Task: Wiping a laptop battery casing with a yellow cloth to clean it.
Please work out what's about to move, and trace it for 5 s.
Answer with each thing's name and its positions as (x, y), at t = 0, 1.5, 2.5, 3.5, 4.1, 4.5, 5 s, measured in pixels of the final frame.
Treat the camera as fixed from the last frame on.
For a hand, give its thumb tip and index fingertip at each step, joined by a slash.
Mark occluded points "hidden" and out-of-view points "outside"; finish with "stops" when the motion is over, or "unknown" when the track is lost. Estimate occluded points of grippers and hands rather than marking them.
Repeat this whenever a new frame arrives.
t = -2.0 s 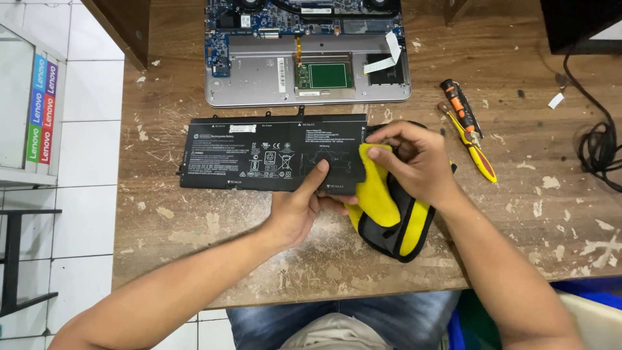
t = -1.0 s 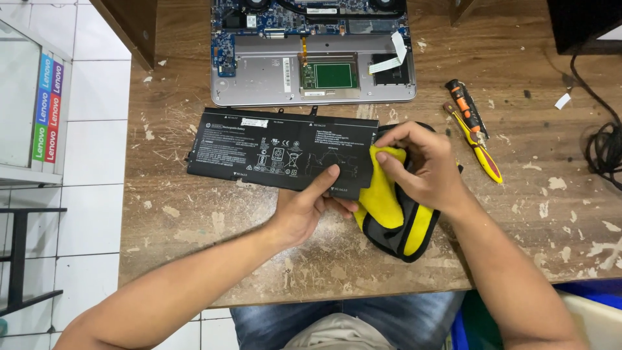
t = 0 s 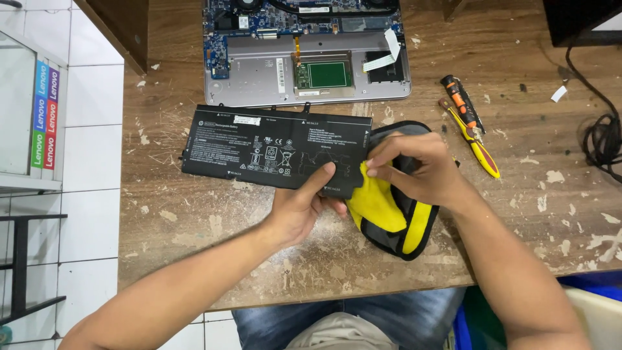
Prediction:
left hand: (335, 160)/(342, 173) (338, 164)/(339, 166) (322, 157)/(330, 170) (328, 157)/(338, 170) (338, 157)/(344, 166) (340, 159)/(345, 167) (340, 164)/(345, 171)
right hand: (365, 167)/(368, 168) (375, 140)/(377, 137) (358, 183)/(359, 185) (370, 150)/(372, 151) (373, 137)/(372, 139) (380, 134)/(382, 137) (379, 137)/(377, 124)

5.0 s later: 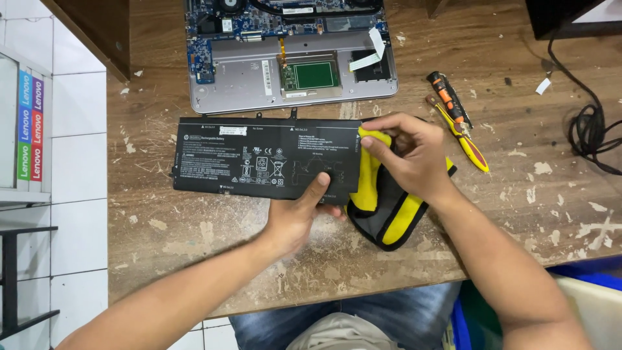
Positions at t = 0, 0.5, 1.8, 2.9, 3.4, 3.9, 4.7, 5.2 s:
black laptop battery: (267, 158) (264, 155) (280, 159) stops
yellow and gray cloth: (391, 191) (397, 177) (398, 183) stops
left hand: (331, 167)/(336, 173) (316, 165)/(335, 176) (335, 170)/(339, 180) (337, 176)/(343, 174) (339, 172)/(340, 179) (339, 174)/(343, 184) (345, 175)/(343, 192) (340, 175)/(344, 185)
right hand: (369, 138)/(367, 125) (399, 119)/(399, 113) (377, 131)/(377, 132) (379, 131)/(369, 131) (374, 137)/(367, 136) (376, 141)/(372, 140) (377, 140)/(375, 141) (387, 135)/(384, 126)

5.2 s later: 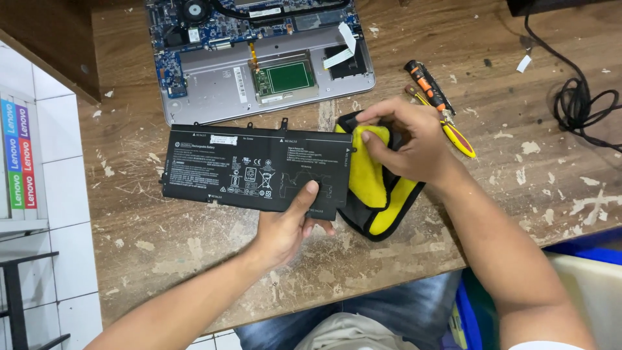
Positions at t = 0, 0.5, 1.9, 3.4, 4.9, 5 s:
black laptop battery: (256, 169) (254, 168) (239, 167) stops
left hand: (317, 179)/(324, 188) (320, 180)/(325, 179) (304, 167)/(311, 160) (306, 171)/(313, 155) (309, 170)/(317, 166) (310, 171)/(316, 175)
right hand: (364, 132)/(359, 122) (353, 138)/(356, 140) (338, 142)/(337, 144) (340, 150)/(344, 155) (339, 143)/(342, 142) (342, 142)/(342, 141)

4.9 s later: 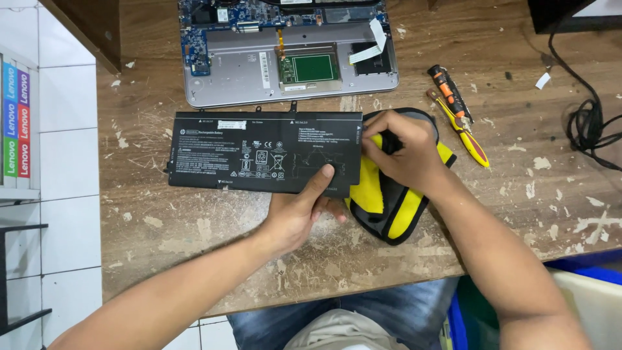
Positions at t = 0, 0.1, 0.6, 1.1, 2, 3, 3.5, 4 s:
black laptop battery: (266, 152) (267, 152) (281, 149) (277, 122) (245, 115) (237, 123) (240, 120) (243, 118)
yellow and gray cloth: (394, 183) (394, 183) (400, 183) (408, 168) (411, 179) (397, 192) stops
left hand: (333, 161)/(341, 158) (335, 162)/(339, 167) (351, 192)/(347, 202) (334, 187)/(333, 183) (323, 160)/(315, 151) (307, 142)/(311, 137) (318, 150)/(315, 142) (320, 155)/(316, 145)
right hand: (360, 138)/(364, 138) (362, 138)/(364, 137) (371, 143)/(362, 126) (408, 114)/(406, 111) (356, 164)/(353, 158) (349, 164)/(340, 156) (345, 182)/(336, 178) (357, 159)/(348, 154)

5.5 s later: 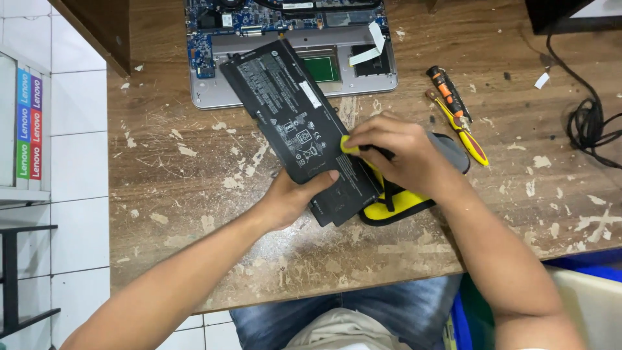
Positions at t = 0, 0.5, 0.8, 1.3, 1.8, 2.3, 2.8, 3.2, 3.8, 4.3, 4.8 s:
black laptop battery: (300, 131) (287, 120) (287, 114) (265, 116) (253, 122) (254, 123) (258, 123) (264, 122) (312, 132) (339, 160) (334, 166)
yellow and gray cloth: (408, 185) (407, 184) (413, 187) (409, 184) (410, 184) (390, 193) (372, 207) (383, 204) (395, 186) (404, 193) (406, 190)
left hand: (339, 171)/(340, 160) (338, 156)/(330, 148) (337, 159)/(329, 145) (317, 154)/(301, 132) (303, 148)/(279, 127) (310, 149)/(305, 136) (313, 154)/(312, 138) (321, 158)/(320, 144) (333, 184)/(334, 160) (339, 210)/(344, 176) (341, 200)/(343, 176)
right hand: (360, 155)/(346, 156) (357, 152)/(347, 148) (359, 158)/(349, 156) (355, 157)/(345, 150) (371, 152)/(361, 148) (352, 157)/(339, 160) (339, 176)/(344, 170) (355, 170)/(358, 168) (362, 142)/(367, 139) (366, 166)/(363, 164) (363, 181)/(355, 178)

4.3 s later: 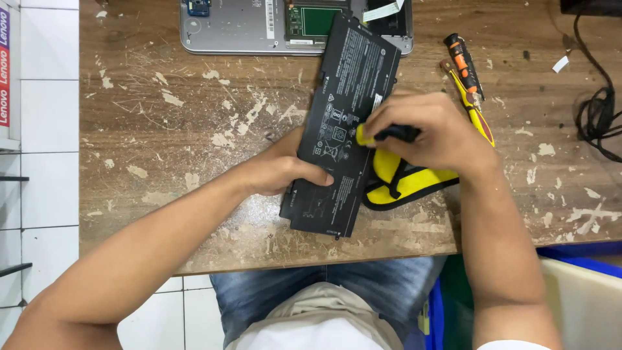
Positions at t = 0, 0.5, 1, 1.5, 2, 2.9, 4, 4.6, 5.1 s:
black laptop battery: (342, 126) (336, 133) (333, 136) (335, 138) (333, 139) (330, 155) (294, 152) (285, 149) (286, 151)
yellow and gray cloth: (410, 167) (411, 165) (413, 159) (411, 149) (413, 147) (412, 146) (434, 125) (465, 117) (466, 115)
left hand: (337, 180)/(346, 145) (341, 170)/(344, 145) (330, 143)/(336, 133) (330, 149)/(335, 136) (335, 144)/(334, 135) (340, 147)/(338, 133) (317, 148)/(322, 92) (333, 144)/(318, 121) (343, 141)/(315, 118)
right hand: (372, 135)/(370, 131) (366, 152)/(358, 146) (394, 123)/(380, 104) (379, 122)/(382, 100) (365, 131)/(370, 121) (381, 111)/(379, 94) (440, 70)/(443, 56) (404, 117)/(392, 99) (405, 116)/(394, 96)

